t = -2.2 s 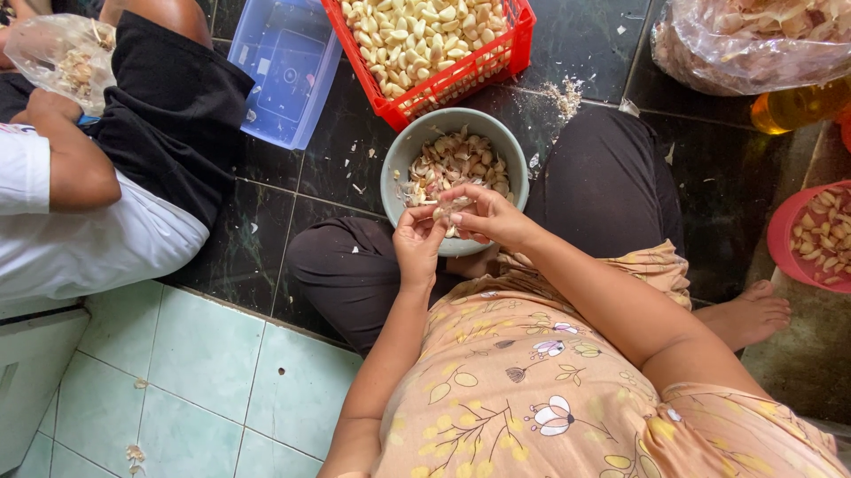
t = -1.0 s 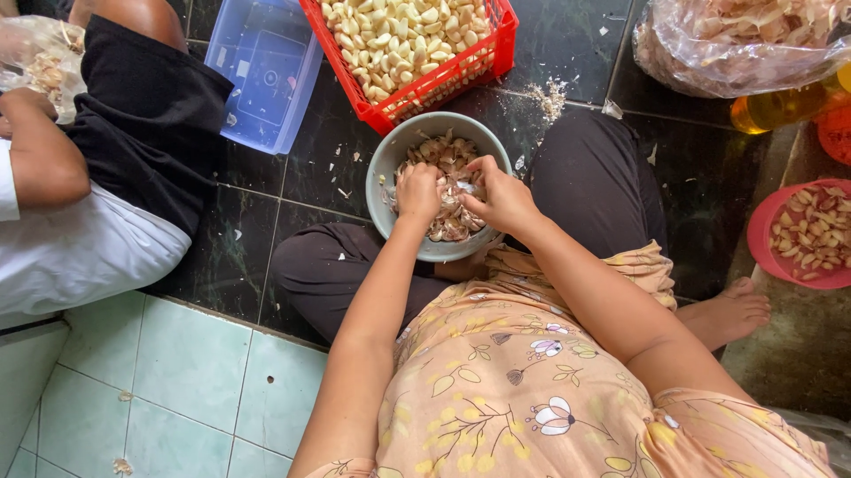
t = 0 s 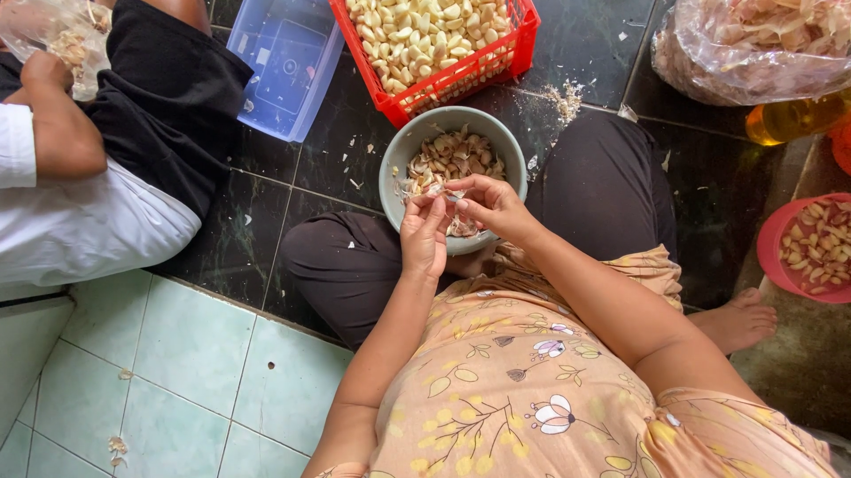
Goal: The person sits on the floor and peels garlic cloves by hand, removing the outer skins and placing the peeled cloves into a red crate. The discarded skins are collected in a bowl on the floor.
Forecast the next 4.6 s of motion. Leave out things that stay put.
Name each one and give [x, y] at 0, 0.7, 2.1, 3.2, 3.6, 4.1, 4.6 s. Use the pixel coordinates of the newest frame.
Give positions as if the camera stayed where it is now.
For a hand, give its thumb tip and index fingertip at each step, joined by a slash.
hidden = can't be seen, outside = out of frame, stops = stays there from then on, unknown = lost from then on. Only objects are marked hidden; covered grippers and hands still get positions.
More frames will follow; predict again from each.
garlic clove: [437, 191] [445, 200] [450, 202] [454, 202] [460, 202] [461, 197] [451, 204]
left hand: [440, 197]/[433, 196] [450, 202]/[442, 203] [457, 215]/[449, 202] [467, 202]/[457, 184] [466, 207]/[454, 201] [466, 206]/[456, 192] [454, 206]/[445, 201]
right hand: [456, 202]/[445, 183] [454, 202]/[449, 193] [455, 203]/[453, 199] [473, 198]/[464, 191] [476, 200]/[464, 177] [481, 190]/[472, 183] [473, 212]/[463, 187]

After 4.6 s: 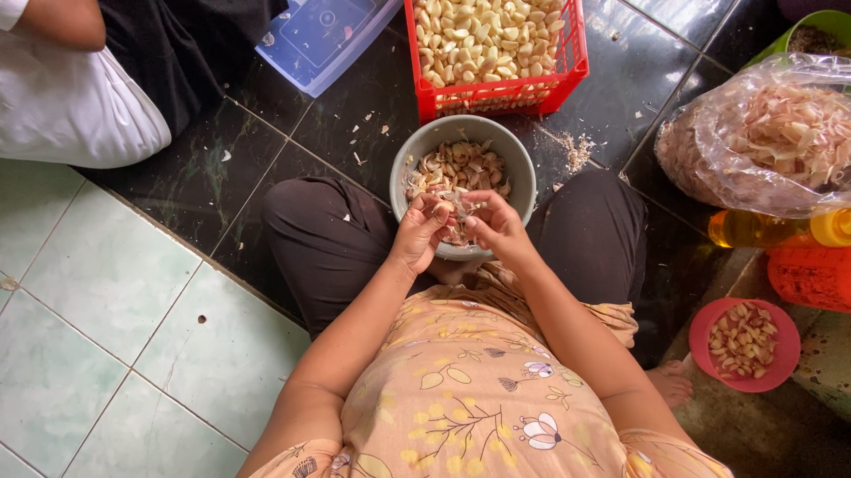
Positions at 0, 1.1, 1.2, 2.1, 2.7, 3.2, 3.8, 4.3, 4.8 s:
garlic clove: [445, 207] [452, 206] [457, 206] [457, 220] hidden hidden hidden hidden hidden
left hand: [446, 209]/[438, 203] [453, 204]/[453, 203] [454, 205]/[456, 202] [458, 227]/[451, 197] [449, 167]/[442, 167] [472, 170]/[468, 161] [467, 195]/[459, 183] [463, 201]/[456, 197] [463, 209]/[455, 202]
right hand: [467, 220]/[465, 194] [468, 206]/[463, 195] [475, 199]/[469, 188] [492, 190]/[489, 178] [503, 187]/[502, 188] [478, 204]/[488, 190] [480, 201]/[477, 170] [472, 204]/[464, 187] [467, 205]/[463, 197]

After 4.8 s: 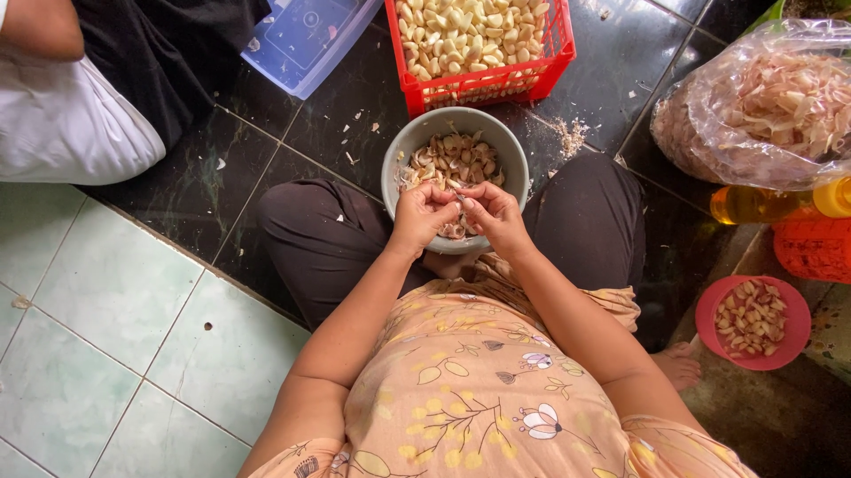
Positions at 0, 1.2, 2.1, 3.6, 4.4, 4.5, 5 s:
left hand: [461, 204]/[452, 197] [458, 210]/[456, 194] [456, 204]/[455, 192] [445, 160]/[453, 155] [427, 169]/[427, 161] [435, 189]/[432, 163] [463, 205]/[451, 183]
right hand: [463, 200]/[459, 192] [469, 192]/[464, 185] [483, 183]/[476, 171] [491, 180]/[487, 167] [463, 202]/[473, 196] [464, 205]/[478, 190] [470, 201]/[463, 184]

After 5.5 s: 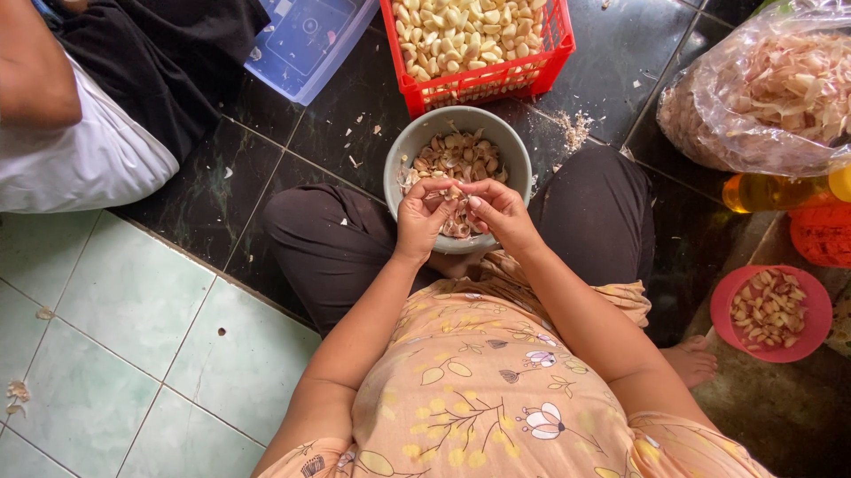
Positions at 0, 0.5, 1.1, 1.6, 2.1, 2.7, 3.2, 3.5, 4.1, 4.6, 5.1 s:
left hand: [458, 198]/[450, 183] [461, 201]/[448, 193] [461, 196]/[452, 184] [461, 198]/[454, 183] [456, 200]/[443, 188] [462, 203]/[448, 191] [454, 195]/[446, 184] [451, 195]/[444, 183] [457, 199]/[451, 195] [451, 199]/[443, 198] [459, 204]/[447, 201]
right hand: [471, 200]/[463, 186] [467, 202]/[462, 190] [471, 190]/[467, 185] [480, 185]/[481, 171] [462, 201]/[459, 188] [469, 196]/[465, 185] [476, 187]/[469, 176] [466, 201]/[466, 173] [472, 189]/[465, 176] [461, 202]/[455, 180] [464, 205]/[455, 185]

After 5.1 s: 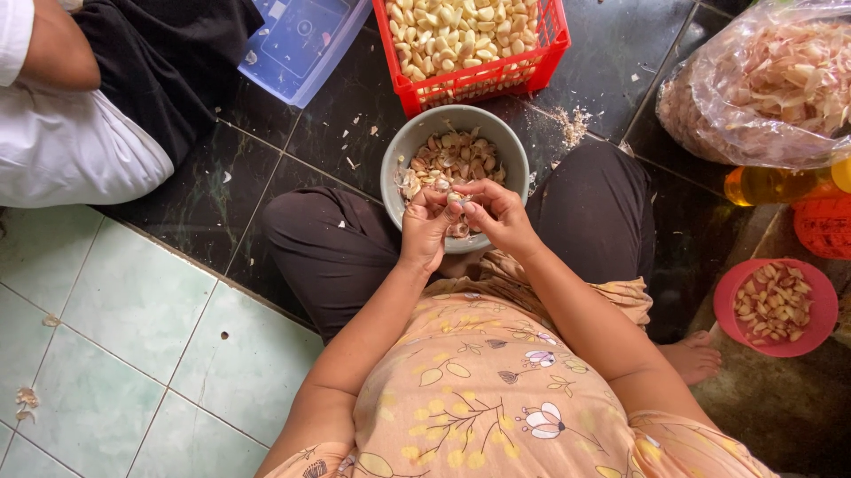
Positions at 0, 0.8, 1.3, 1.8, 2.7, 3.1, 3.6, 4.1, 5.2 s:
garlic clove: [453, 198] [453, 201] [451, 25] hidden hidden hidden hidden hidden hidden
left hand: [458, 202]/[446, 199] [461, 210]/[455, 185] [466, 52]/[441, 17] [473, 179]/[461, 168] [451, 192]/[449, 194] [454, 196]/[452, 201] [463, 196]/[457, 198] [462, 205]/[463, 205] [460, 209]/[461, 199]
right hand: [463, 203]/[454, 183] [490, 171]/[485, 161] [501, 167]/[495, 162] [483, 177]/[477, 168] [470, 202]/[460, 181] [468, 203]/[461, 188] [469, 200]/[464, 188] [473, 192]/[471, 198] [475, 186]/[470, 171]

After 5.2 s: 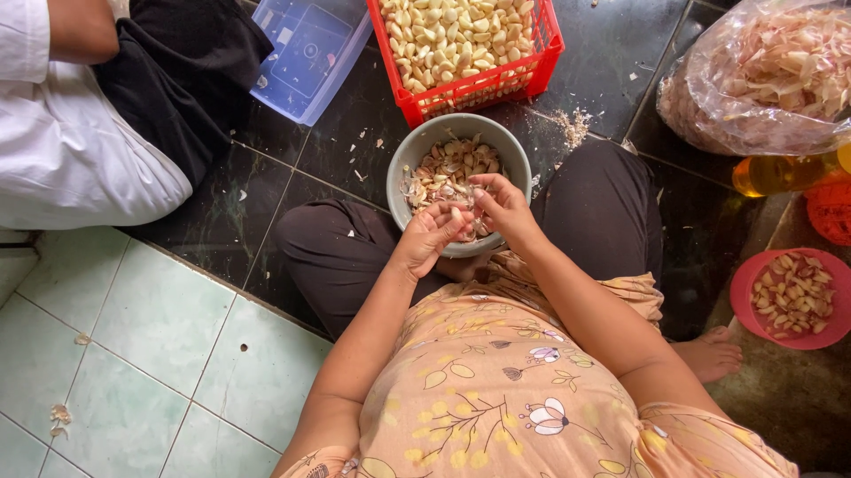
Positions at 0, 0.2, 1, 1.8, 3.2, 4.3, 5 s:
left hand: [461, 215]/[462, 206] [452, 208]/[447, 192] [452, 208]/[447, 199] [461, 206]/[448, 196] [444, 210]/[449, 199] [449, 180]/[451, 177] [439, 185]/[441, 173]
right hand: [475, 192]/[469, 178] [464, 210]/[461, 195] [460, 212]/[454, 201] [463, 199]/[457, 191] [478, 184]/[474, 175] [491, 209]/[490, 194] [487, 206]/[480, 189]

